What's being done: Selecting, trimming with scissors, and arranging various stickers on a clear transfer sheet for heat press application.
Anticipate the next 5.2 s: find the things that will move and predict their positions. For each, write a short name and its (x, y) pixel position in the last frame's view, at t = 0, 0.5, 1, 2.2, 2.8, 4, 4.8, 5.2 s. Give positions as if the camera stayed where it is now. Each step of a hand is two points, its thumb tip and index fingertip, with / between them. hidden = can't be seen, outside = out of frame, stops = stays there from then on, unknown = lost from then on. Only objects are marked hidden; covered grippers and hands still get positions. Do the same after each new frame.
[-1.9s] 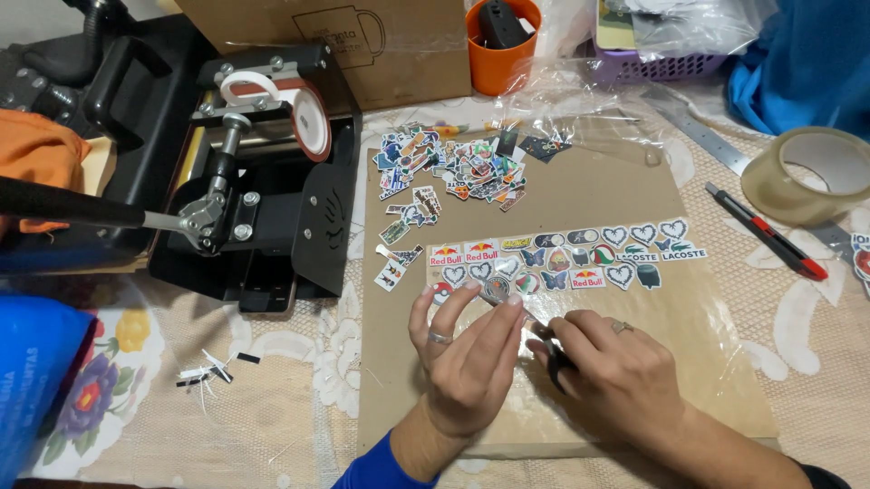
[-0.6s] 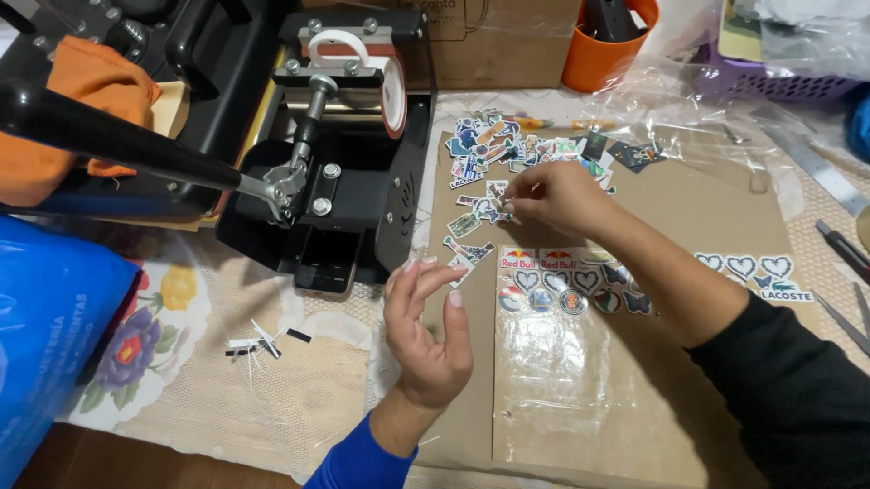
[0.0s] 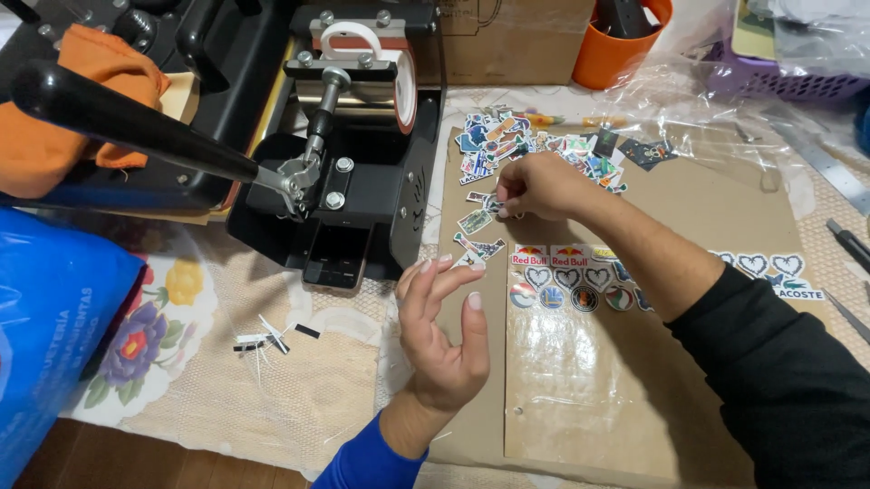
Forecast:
small blue butterfly sticker: (498, 204) (604, 400) (616, 412) (638, 411) (640, 416) (641, 411) (654, 419) (658, 417)
left hand: (471, 302)/(434, 267) (598, 399)/(578, 308) (609, 411)/(609, 340) (607, 396)/(613, 367) (611, 401)/(619, 377) (609, 403)/(630, 394) (625, 419)/(639, 391) (631, 427)/(642, 392)
right hand: (503, 213)/(506, 207) (614, 394)/(614, 392) (636, 409)/(635, 408) (684, 420)/(659, 413) (684, 429)/(660, 418) (685, 446)/(680, 440) (698, 448)/(674, 430) (693, 441)/(677, 421)

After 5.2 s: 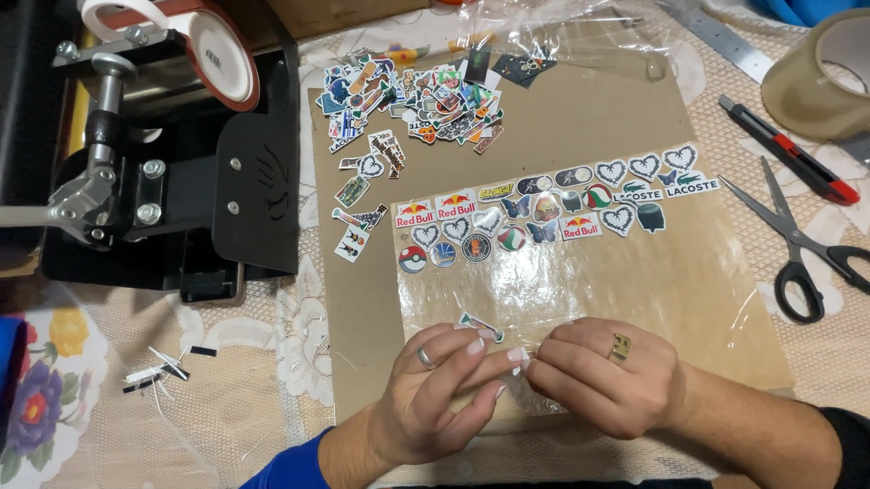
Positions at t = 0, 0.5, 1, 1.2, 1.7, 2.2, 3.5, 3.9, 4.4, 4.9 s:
black-handled scissors: (790, 234) (790, 234) (790, 234) (790, 234) (790, 234) (790, 234) (790, 234) (790, 234) (854, 276) outside
small blue butterfly sticker: (523, 361) (518, 355) (513, 348) (507, 355) (509, 356) (681, 201) (675, 204) stops
left hand: (496, 378)/(481, 348) (502, 384)/(472, 329) (491, 368)/(436, 288) (495, 366)/(436, 297) (493, 356)/(451, 300) (486, 350)/(448, 278) (486, 348)/(477, 302) (469, 329)/(473, 318) (445, 312)/(448, 291) (484, 386)/(497, 370)
right hand: (543, 383)/(534, 364) (547, 385)/(529, 355) (528, 363)/(524, 346) (522, 360)/(523, 352) (516, 355)/(521, 354) (683, 195)/(684, 208) (686, 201)/(696, 193) (806, 229)/(795, 191) (822, 297)/(823, 248) (572, 476)/(588, 403)

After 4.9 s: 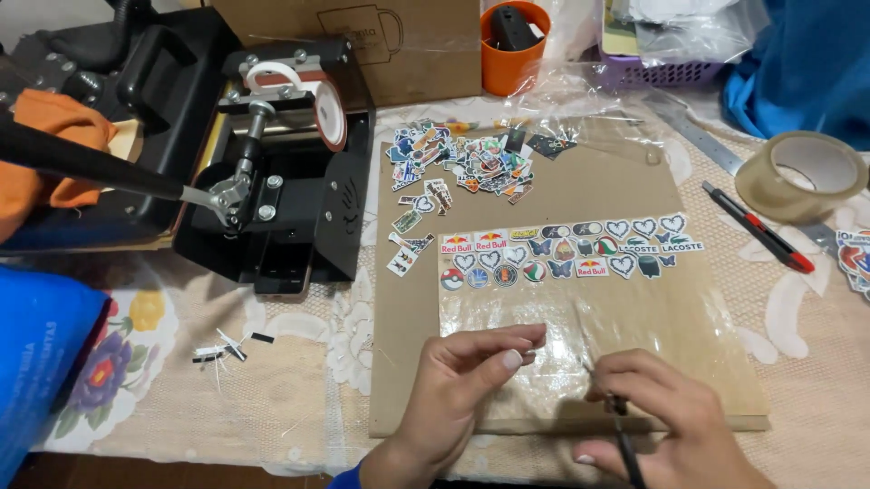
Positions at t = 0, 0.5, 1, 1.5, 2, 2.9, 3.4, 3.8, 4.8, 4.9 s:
black-handled scissors: (616, 407) (561, 380) (563, 375) (559, 374) (558, 375) (541, 367) (778, 308) (779, 298) (759, 302) (759, 302)
long candy-shaped sticker: (402, 243) (402, 243) (402, 243) (402, 243) (402, 243) (402, 243) (402, 243) (402, 243) (391, 238) (388, 233)
left hand: (519, 356)/(529, 345) (528, 355)/(537, 345) (530, 350)/(540, 344) (527, 348)/(536, 342) (524, 350)/(535, 342) (500, 371)/(520, 347) (442, 326)/(435, 312) (362, 245)/(358, 219) (345, 257)/(320, 221) (347, 258)/(318, 222)
right hand: (581, 450)/(595, 394) (535, 436)/(552, 385) (536, 426)/(554, 386) (532, 419)/(547, 383) (531, 420)/(540, 379) (550, 373)/(554, 348) (762, 348)/(773, 308) (776, 332)/(790, 291) (398, 228)/(405, 220) (394, 225)/(397, 219)

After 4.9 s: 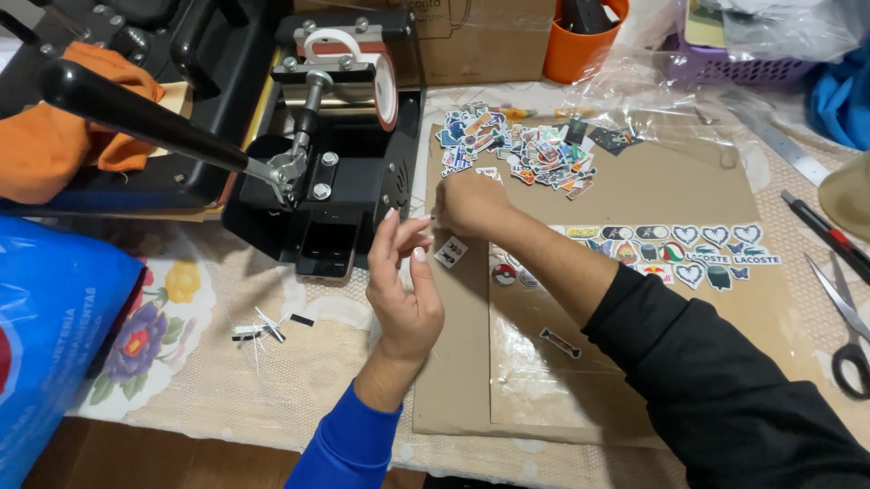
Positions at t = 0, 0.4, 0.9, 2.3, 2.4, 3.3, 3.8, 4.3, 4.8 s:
long candy-shaped sticker: (438, 224) (668, 193) (799, 278) (812, 265) (807, 289) (726, 445) (714, 435) (723, 427) (724, 424)
left hand: (414, 251)/(390, 212) (421, 258)/(383, 223) (430, 258)/(394, 223) (441, 261)/(401, 223) (473, 287)/(427, 240) (665, 458)/outside (622, 429)/(600, 450) (626, 436)/(590, 437) (629, 432)/(596, 436)
right hand: (443, 216)/(446, 210) (645, 186)/(648, 183) (776, 269)/(774, 266) (795, 281)/(795, 268) (789, 306)/(787, 293) (671, 440)/(656, 425) (678, 435)/(659, 416) stops

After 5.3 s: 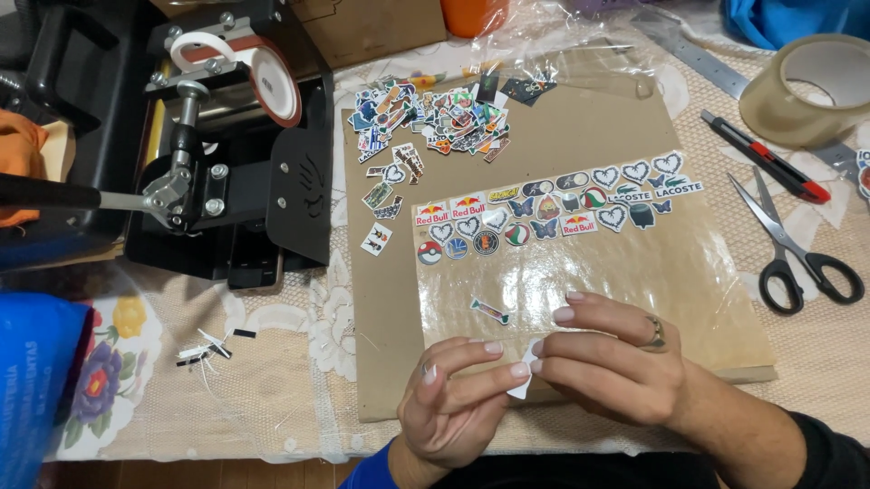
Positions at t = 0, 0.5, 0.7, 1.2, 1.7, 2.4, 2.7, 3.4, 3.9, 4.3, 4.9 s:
long candy-shaped sticker: (526, 368) (534, 377) (539, 394) (556, 318) (641, 262) (683, 213) (683, 216) stops
left hand: (517, 376)/(433, 372) (523, 381)/(404, 385) (520, 373)/(425, 342) (530, 330)/(472, 235) (611, 258)/(598, 167) (647, 301)/(663, 198) (662, 296)/(668, 202) (664, 293)/(673, 201) (630, 232)/(646, 194) (446, 277)/(452, 260) (405, 278)/(419, 273)
right hand: (551, 379)/(538, 361) (552, 378)/(542, 371) (556, 379)/(548, 378) (591, 320)/(581, 302) (678, 252)/(668, 265) (700, 209)/(702, 227) (698, 213)/(701, 227) (691, 213)/(710, 214) (748, 178)/(768, 184) (688, 227)/(699, 211) (473, 173)/(459, 134)

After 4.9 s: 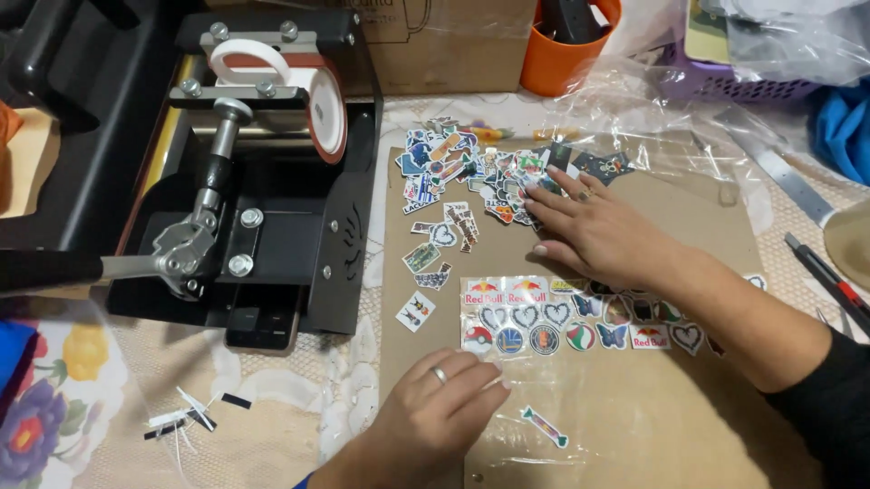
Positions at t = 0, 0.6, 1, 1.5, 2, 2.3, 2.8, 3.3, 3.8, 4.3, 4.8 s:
small dark sticker: hidden hidden hidden hidden hidden (478, 180) (475, 185) (762, 291) (803, 331) (760, 327) (856, 319)
left hand: (489, 402)/(500, 391) (485, 381)/(492, 382) (485, 380)/(492, 382) (482, 380)/(491, 381) (480, 379)/(488, 382) (481, 380)/(488, 382) (482, 381)/(491, 381) (489, 389)/(500, 374) (491, 370)/(500, 355) stops
right hand: (540, 251)/(527, 202) (536, 244)/(526, 195) (532, 193)/(532, 173) (510, 248)/(519, 224) (506, 196)/(496, 180) (496, 196)/(491, 184) (490, 189)/(490, 182) (765, 293)/(766, 286) (808, 346)/(812, 347) (773, 345)/(761, 334) (868, 334)/(859, 326)

